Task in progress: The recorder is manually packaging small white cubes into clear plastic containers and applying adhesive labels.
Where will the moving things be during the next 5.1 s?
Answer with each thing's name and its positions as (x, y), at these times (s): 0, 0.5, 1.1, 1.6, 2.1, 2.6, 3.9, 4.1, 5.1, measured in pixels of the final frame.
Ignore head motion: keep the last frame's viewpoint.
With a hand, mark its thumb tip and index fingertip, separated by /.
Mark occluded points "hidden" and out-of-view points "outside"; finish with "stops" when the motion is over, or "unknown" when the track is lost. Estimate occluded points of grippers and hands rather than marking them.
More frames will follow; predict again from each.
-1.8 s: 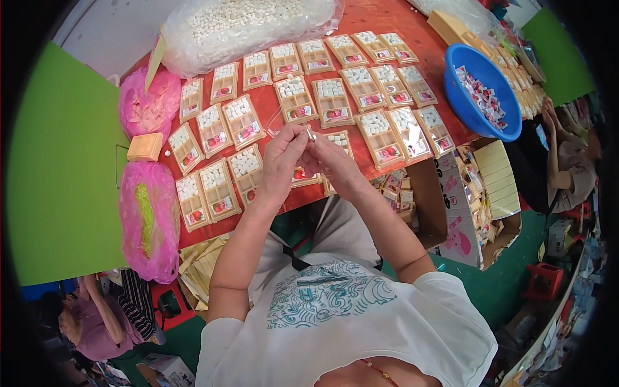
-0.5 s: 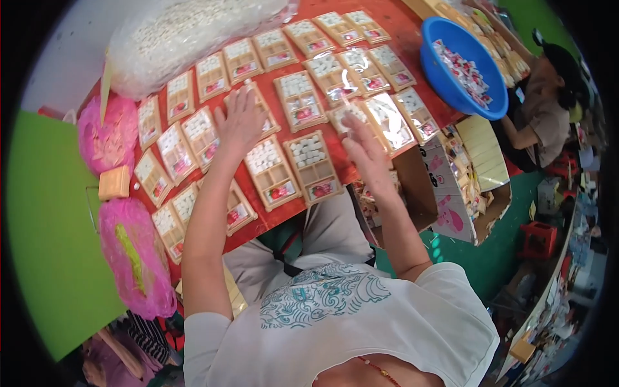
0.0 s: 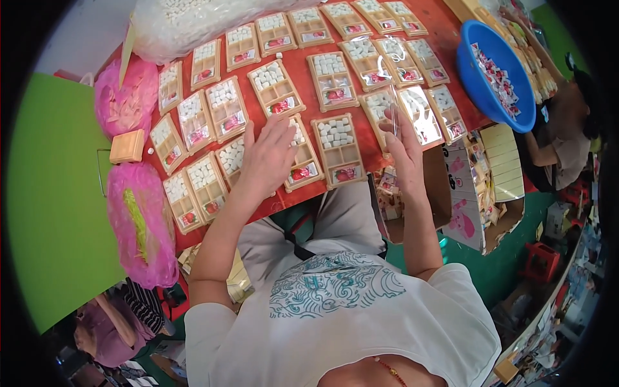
clear plastic lid: (389, 111) (293, 145) (287, 153) (289, 151) (291, 153) (293, 155) hidden hidden hidden
left hand: (292, 146)/(290, 125) (297, 189)/(293, 169) (295, 208)/(294, 200) (307, 166)/(307, 143) (316, 166)/(301, 132) (321, 170)/(303, 131) (329, 168)/(305, 130) (326, 168)/(301, 132) (135, 182)/(127, 173)
right hand: (389, 133)/(392, 107) (311, 162)/(311, 122) (291, 174)/(298, 140) (314, 182)/(312, 155) (295, 129)/(292, 108) (283, 59)/(277, 53) (224, 115)/(217, 84) (223, 124)/(212, 96) (189, 148)/(175, 149)

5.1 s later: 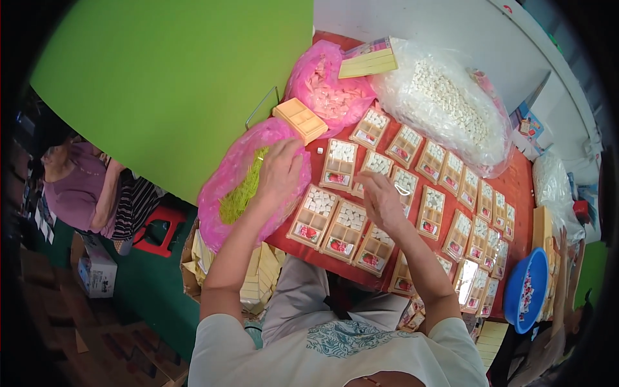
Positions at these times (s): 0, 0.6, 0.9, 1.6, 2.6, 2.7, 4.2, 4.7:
yellow sheet of labels: (368, 59) (369, 59) (378, 47) (428, 223) (459, 267) (459, 266) (486, 173) (463, 175)
pink label strip: hidden hidden hidden (448, 209) (482, 271) (482, 270) (506, 271) (472, 259)
purple label strip: hidden hidden hidden (458, 191) (481, 247) (481, 246) (487, 135) (470, 153)
left hand: (301, 157)/(302, 143) (348, 87)/(344, 73) (370, 60)/(367, 59) (390, 267)/(413, 254) (452, 285)/(449, 290) (453, 285)/(452, 288) (480, 156)/(482, 157) (451, 267)/(473, 239)
right hand: (367, 191)/(361, 181) (388, 248)/(386, 239) (411, 243)/(411, 234) (463, 234)/(464, 219) (460, 286)/(470, 278) (459, 285)/(470, 278) (518, 293)/(520, 284) (489, 271)/(486, 265)

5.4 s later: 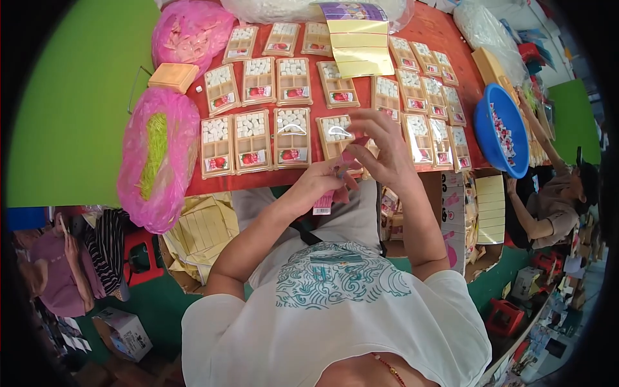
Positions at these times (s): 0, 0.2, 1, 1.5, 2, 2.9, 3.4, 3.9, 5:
pink label strip: (340, 172) (334, 169) (319, 172) (234, 116) (215, 120) (212, 131) (213, 137) (228, 157) (218, 144)
beige tray of white cubes: (217, 146) (217, 146) (217, 146) (217, 146) (219, 148) (214, 175) (208, 175) (200, 178) (211, 179)
left hand: (343, 183)/(356, 167) (328, 181)/(339, 172) (256, 176)/(261, 164) (231, 172)/(221, 153) (227, 170)/(220, 155) (207, 191)/(191, 173) (202, 187)/(183, 175) (230, 183)/(230, 182) (193, 199)/(195, 199)
right hand: (353, 146)/(353, 128) (358, 145)/(359, 139) (327, 167)/(328, 162) (244, 113)/(244, 119) (214, 117)/(219, 119) (217, 131)/(218, 136) (220, 132)/(215, 132) (242, 147)/(230, 115) (216, 134)/(212, 137)

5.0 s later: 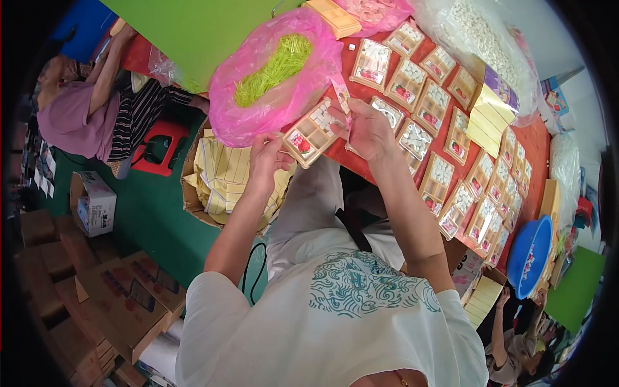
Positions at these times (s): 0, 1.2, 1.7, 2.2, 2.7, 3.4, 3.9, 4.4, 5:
pink label strip: (345, 108) (324, 152) (325, 158) (326, 162) (321, 159) (327, 157) (367, 175) (388, 176) (383, 176)
beige tray of white cubes: (314, 133) (331, 158) (334, 162) (333, 163) (331, 158) (332, 149) (373, 165) (395, 166) (387, 166)
left hand: (280, 137)/(278, 138) (317, 162)/(323, 155) (317, 169)/(325, 161) (318, 170)/(328, 161) (314, 168)/(322, 156) (307, 162)/(313, 147) (347, 179)/(357, 165) (366, 180)/(366, 158) (374, 175)/(384, 165)
right hand: (352, 99)/(341, 98) (337, 152)/(335, 153) (341, 158)/(342, 156) (341, 162)/(342, 159) (336, 167)/(338, 159) (380, 186)/(387, 166) (381, 177)/(382, 163) (399, 180)/(405, 168) (392, 181)/(392, 168)

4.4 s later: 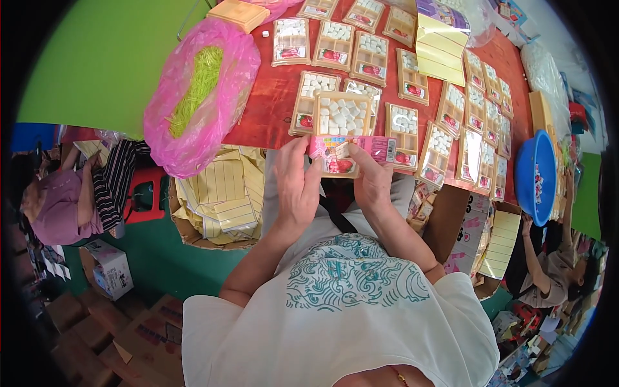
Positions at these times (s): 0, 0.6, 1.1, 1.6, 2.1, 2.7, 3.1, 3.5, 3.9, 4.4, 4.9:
pink label strip: (339, 148) (335, 149) (348, 191) (336, 206) (335, 203) (341, 204) (338, 193) (350, 169) (413, 221) (428, 239) (425, 233)
beige tray of white cubes: (340, 134) (333, 138) (319, 176) (312, 204) (313, 207) (317, 209) (309, 185) (336, 149) (419, 212) (435, 232) (409, 230)
left hand: (315, 161)/(308, 139) (324, 152)/(333, 138) (315, 188)/(331, 177) (336, 201)/(328, 194) (332, 197)/(324, 191) (329, 196)/(329, 192) (323, 182)/(322, 176) (332, 165)/(336, 144) (424, 194)/(430, 191) (457, 218)/(453, 219) (427, 206)/(428, 208)
right hand: (353, 147)/(356, 132) (346, 151)/(343, 138) (354, 180)/(351, 178) (335, 205)/(339, 199) (332, 204)/(342, 171) (333, 183)/(334, 158) (332, 196)/(330, 175) (342, 179)/(343, 158) (419, 222)/(420, 206) (433, 232)/(433, 216) (401, 234)/(405, 223)

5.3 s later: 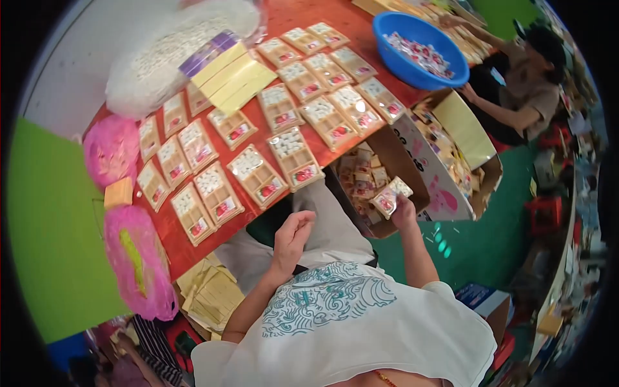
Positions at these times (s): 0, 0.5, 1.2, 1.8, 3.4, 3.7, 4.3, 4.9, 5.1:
yellow sheet of labels: (226, 73) (226, 73) (228, 64) (217, 141) (285, 186) (268, 193) (246, 218) (301, 211) (302, 211)
purple label strip: (211, 56) (211, 56) (220, 47) (207, 93) (331, 133) (373, 177) (336, 169) hidden hidden
left hand: (307, 226)/(312, 216) (215, 127)/(216, 120) (205, 67)/(209, 69) (212, 103)/(219, 103) (240, 178)/(250, 177) (194, 200)/(202, 195) (169, 222)/(177, 215) (256, 215)/(265, 204) (280, 218)/(289, 216)
right hand: (398, 192)/(391, 186) (321, 140)/(318, 123) (234, 68)/(226, 58) (225, 97)/(219, 87) (362, 127)/(348, 127) (413, 180)/(407, 182) (352, 154)/(348, 159) (362, 161)/(354, 149) (319, 199)/(303, 172)

